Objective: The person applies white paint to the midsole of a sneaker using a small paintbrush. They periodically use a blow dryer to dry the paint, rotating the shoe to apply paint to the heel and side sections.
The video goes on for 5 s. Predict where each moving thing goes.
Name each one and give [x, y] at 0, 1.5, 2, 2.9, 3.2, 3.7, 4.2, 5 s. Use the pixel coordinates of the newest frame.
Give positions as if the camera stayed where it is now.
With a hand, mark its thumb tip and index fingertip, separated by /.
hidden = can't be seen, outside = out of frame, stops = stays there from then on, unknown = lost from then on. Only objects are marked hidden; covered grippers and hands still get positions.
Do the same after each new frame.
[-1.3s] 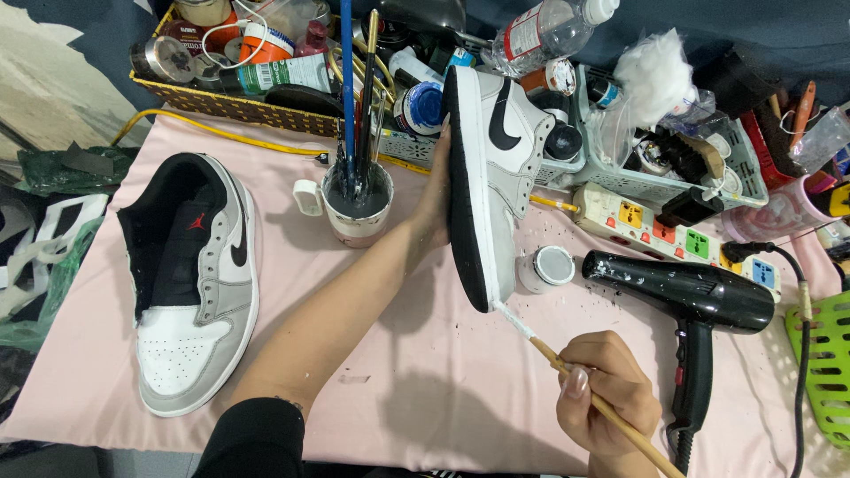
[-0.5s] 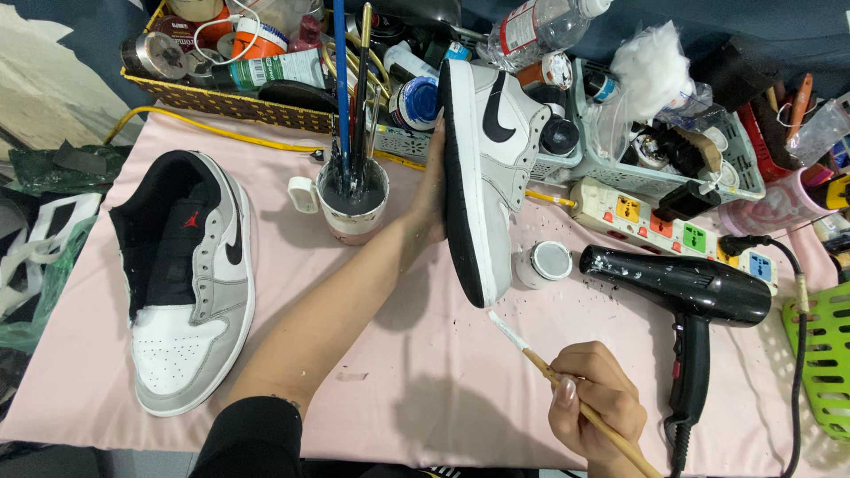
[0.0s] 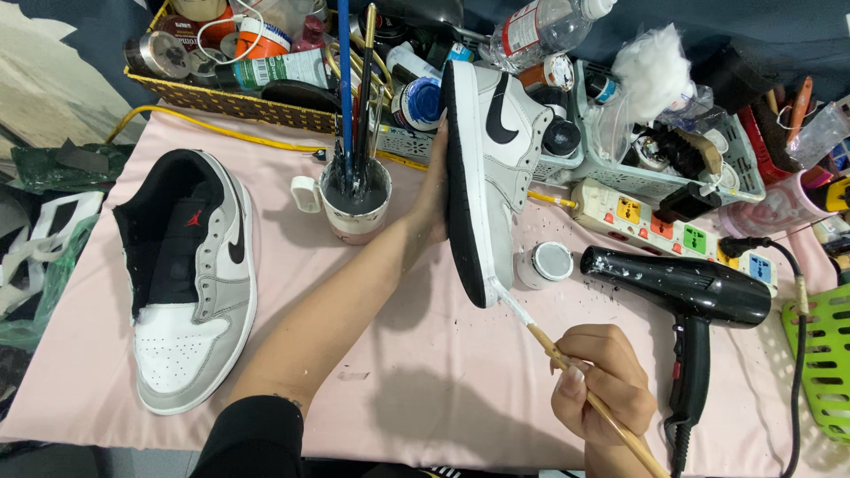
grey and white sneaker: [491, 179] [491, 178] [496, 181] [515, 183] [517, 186] [519, 186] [524, 194] [528, 198]
wooden paintbrush with blue end: [612, 421] [604, 414] [601, 397] [606, 401] [603, 384] [616, 415] [630, 392] [644, 396]
left hand: [442, 124]/[480, 139] [441, 124]/[473, 134] [450, 129]/[486, 142] [470, 137]/[507, 146] [469, 140]/[506, 144] [470, 141]/[506, 145] [482, 149]/[511, 150] [485, 157]/[506, 148]
right hand: [572, 355]/[585, 370] [558, 353]/[578, 362] [554, 330]/[572, 340] [561, 337]/[582, 347] [559, 317]/[576, 327] [563, 348]/[585, 358] [570, 320]/[595, 329] [582, 329]/[605, 339]

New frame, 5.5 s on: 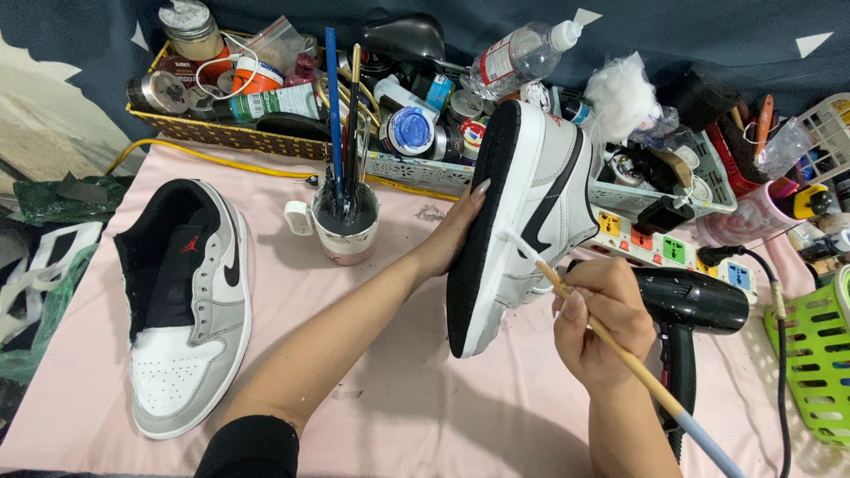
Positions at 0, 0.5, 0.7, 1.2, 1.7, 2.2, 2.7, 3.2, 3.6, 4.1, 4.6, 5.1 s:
grey and white sneaker: [518, 223] [519, 224] [520, 224] [522, 235] [519, 241] [506, 235] [483, 230] [410, 236] [355, 236] [344, 242] [330, 243] [320, 248]
wooden paintbrush with blue end: [622, 353] [607, 396] [640, 391] [658, 336] [694, 342] [721, 356] [604, 354] [624, 348] [581, 340] [557, 326] [683, 357] outside
left hand: [483, 187]/[494, 171] [482, 189]/[494, 172] [484, 189]/[494, 173] [490, 193]/[507, 179] [484, 189]/[507, 190] [474, 186]/[512, 195] [475, 193]/[516, 196] [413, 216]/[458, 196] [337, 245]/[380, 210] [349, 242]/[395, 214] [337, 239]/[382, 208] [331, 238]/[375, 205]
right hand: [570, 288]/[593, 292] [562, 328]/[581, 337] [586, 330]/[605, 338] [615, 265]/[624, 275] [636, 276]/[662, 289] [704, 312]/[716, 318] [595, 309]/[599, 311] [618, 297]/[616, 282] [571, 294]/[564, 285] [555, 304]/[543, 281] [670, 312]/[671, 291] [606, 427]/[602, 429]

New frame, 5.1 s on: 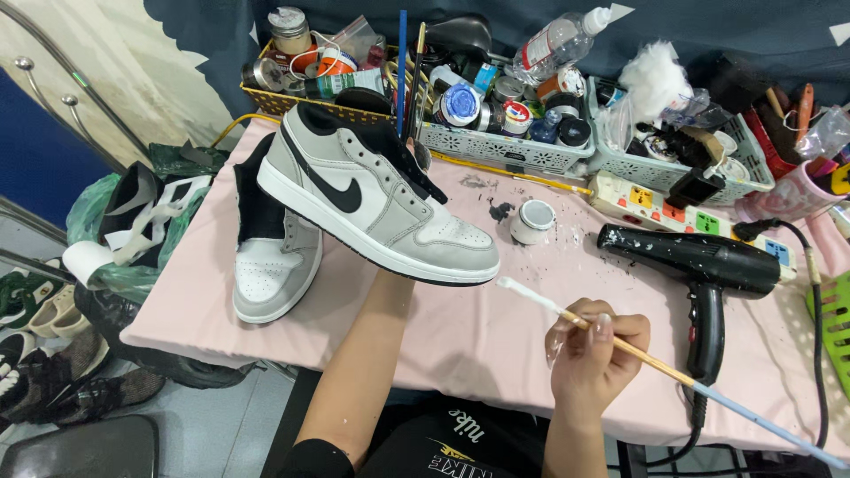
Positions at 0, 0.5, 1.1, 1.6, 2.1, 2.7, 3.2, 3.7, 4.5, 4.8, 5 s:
wooden paintbrush with blue end: [651, 361] [606, 377] [607, 383] [615, 383] [633, 376] [629, 366] [608, 383] [611, 373] [603, 386] [586, 394] [604, 381]
left hand: [382, 193]/[418, 171] [383, 194]/[417, 172] [381, 197]/[415, 175] [383, 198]/[414, 177] [381, 198]/[411, 175] [374, 195]/[404, 169] [355, 167]/[389, 134] stops
right hand: [604, 320]/[602, 327] [546, 322]/[561, 328] [544, 328]/[559, 328] [552, 332]/[567, 331] [574, 327]/[588, 327] [562, 324]/[570, 322] [550, 333]/[560, 328] [550, 333]/[557, 328] [545, 339]/[554, 335] [527, 351]/[536, 347] [544, 334]/[553, 330]

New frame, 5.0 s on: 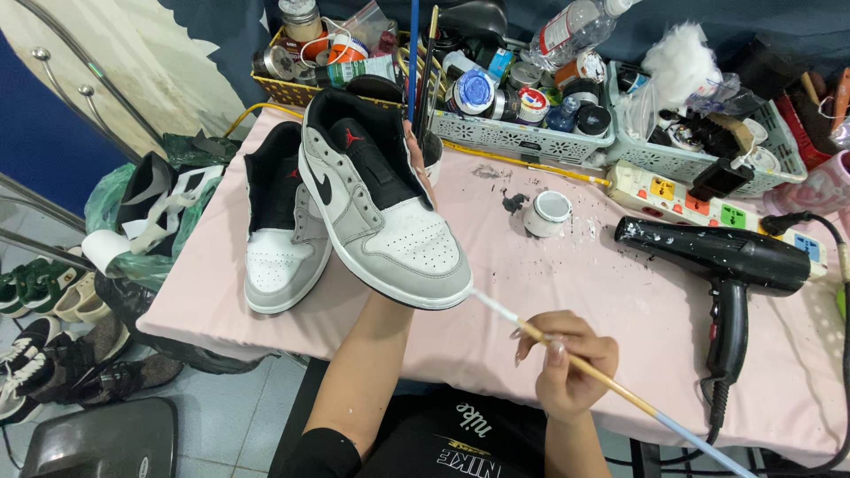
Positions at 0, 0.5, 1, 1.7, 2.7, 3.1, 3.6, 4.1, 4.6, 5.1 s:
grey and white sneaker: [381, 206] [384, 205] [386, 197] [402, 182] [418, 175] [436, 173] [472, 186] [494, 214] stops
wooden paintbrush with blue end: [619, 389] [626, 375] [675, 341] [576, 344] stops
black hair dryer: [726, 256] [726, 256] [726, 256] [734, 258] [792, 298] [767, 278] [765, 231] [777, 219] [771, 185] [743, 215]
left hand: [362, 154]/[395, 122] [371, 182]/[410, 152] [378, 191]/[422, 162] [369, 199]/[417, 163] [382, 195]/[400, 163] [395, 187]/[418, 157] [432, 175]/[447, 151] [452, 174]/[472, 159] [458, 168]/[478, 163] [461, 170]/[479, 164]
right hand: [556, 338]/[565, 334] [561, 329]/[567, 324] [618, 280]/[631, 278] [697, 311]/[757, 309] [716, 331]/[771, 323] [705, 313]/[776, 286] [706, 261]/[824, 221] [758, 268]/[806, 219] [720, 242]/[770, 216] [712, 265]/[769, 245]

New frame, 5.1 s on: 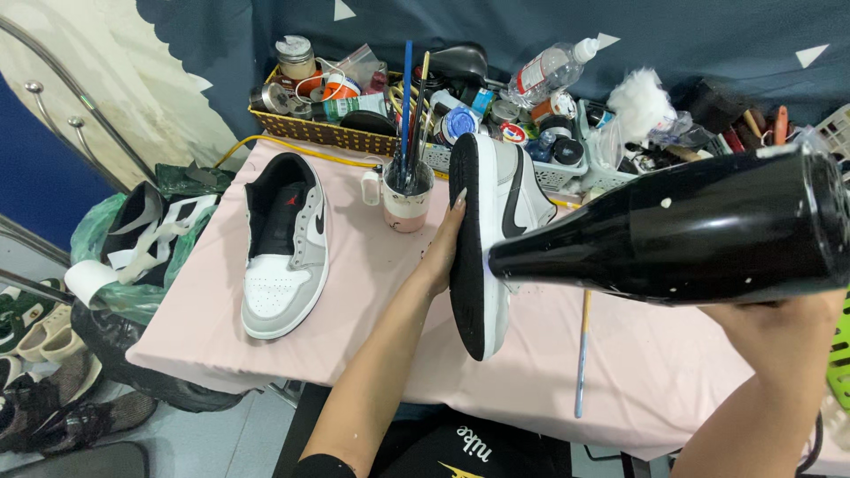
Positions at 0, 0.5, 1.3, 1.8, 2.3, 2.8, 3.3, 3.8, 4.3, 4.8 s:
grey and white sneaker: [491, 239] [491, 241] [485, 239] [479, 235] [487, 236] [507, 246] [497, 244] [465, 218] [455, 210] [410, 204]
black hair dryer: [704, 232] [717, 234] [720, 261] [732, 315] [734, 308] [758, 301] [751, 315] [751, 347] [710, 311] [731, 347]
left hand: [460, 198]/[473, 193] [462, 202]/[476, 195] [451, 198]/[483, 207] [436, 198]/[479, 202] [446, 197]/[482, 204] [471, 210]/[487, 206] [462, 204]/[483, 204] [420, 198]/[457, 190] [414, 200]/[445, 187] [368, 208]/[405, 179]
right hand: [682, 277]/[725, 258] [684, 276]/[724, 253] [698, 292]/[744, 270] [726, 343]/[753, 329] [717, 333]/[749, 310] [735, 325]/[775, 310] [730, 336]/[786, 314] [743, 329]/[809, 304] [706, 319]/[777, 289] [691, 356]/[774, 347]

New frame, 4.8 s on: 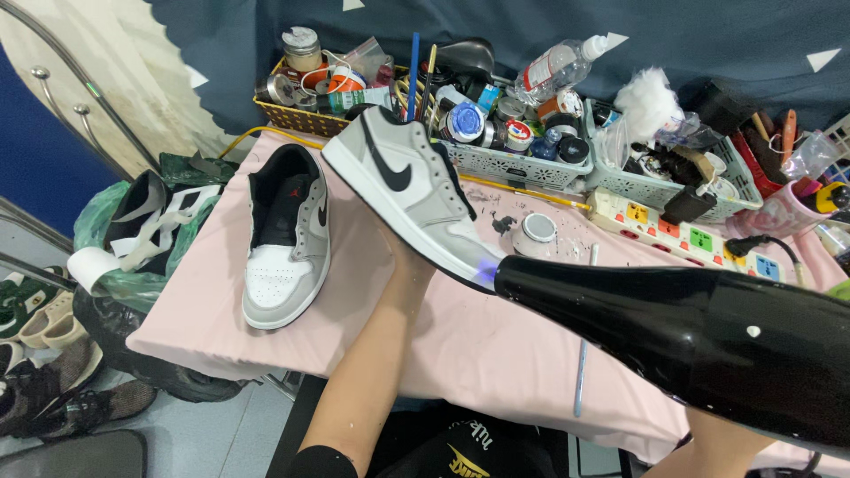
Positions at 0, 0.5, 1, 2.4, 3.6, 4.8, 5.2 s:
grey and white sneaker: [412, 199] [386, 195] [381, 204] [371, 201] [399, 195] [388, 187] [380, 191]
black hair dryer: [730, 348] [697, 352] [719, 352] [726, 379] [741, 364] [706, 300] [699, 289]
left hand: [370, 202]/[408, 174] [344, 213]/[378, 174] [374, 201]/[416, 180] [375, 199]/[417, 183] [373, 211]/[405, 188] [351, 217]/[374, 183] [339, 215]/[361, 181]
right hand: [690, 356]/[774, 349] [660, 379]/[725, 358] [648, 357]/[757, 352] [639, 366]/[728, 367] [655, 353]/[767, 364] [659, 337]/[680, 334] [655, 330]/[673, 325]

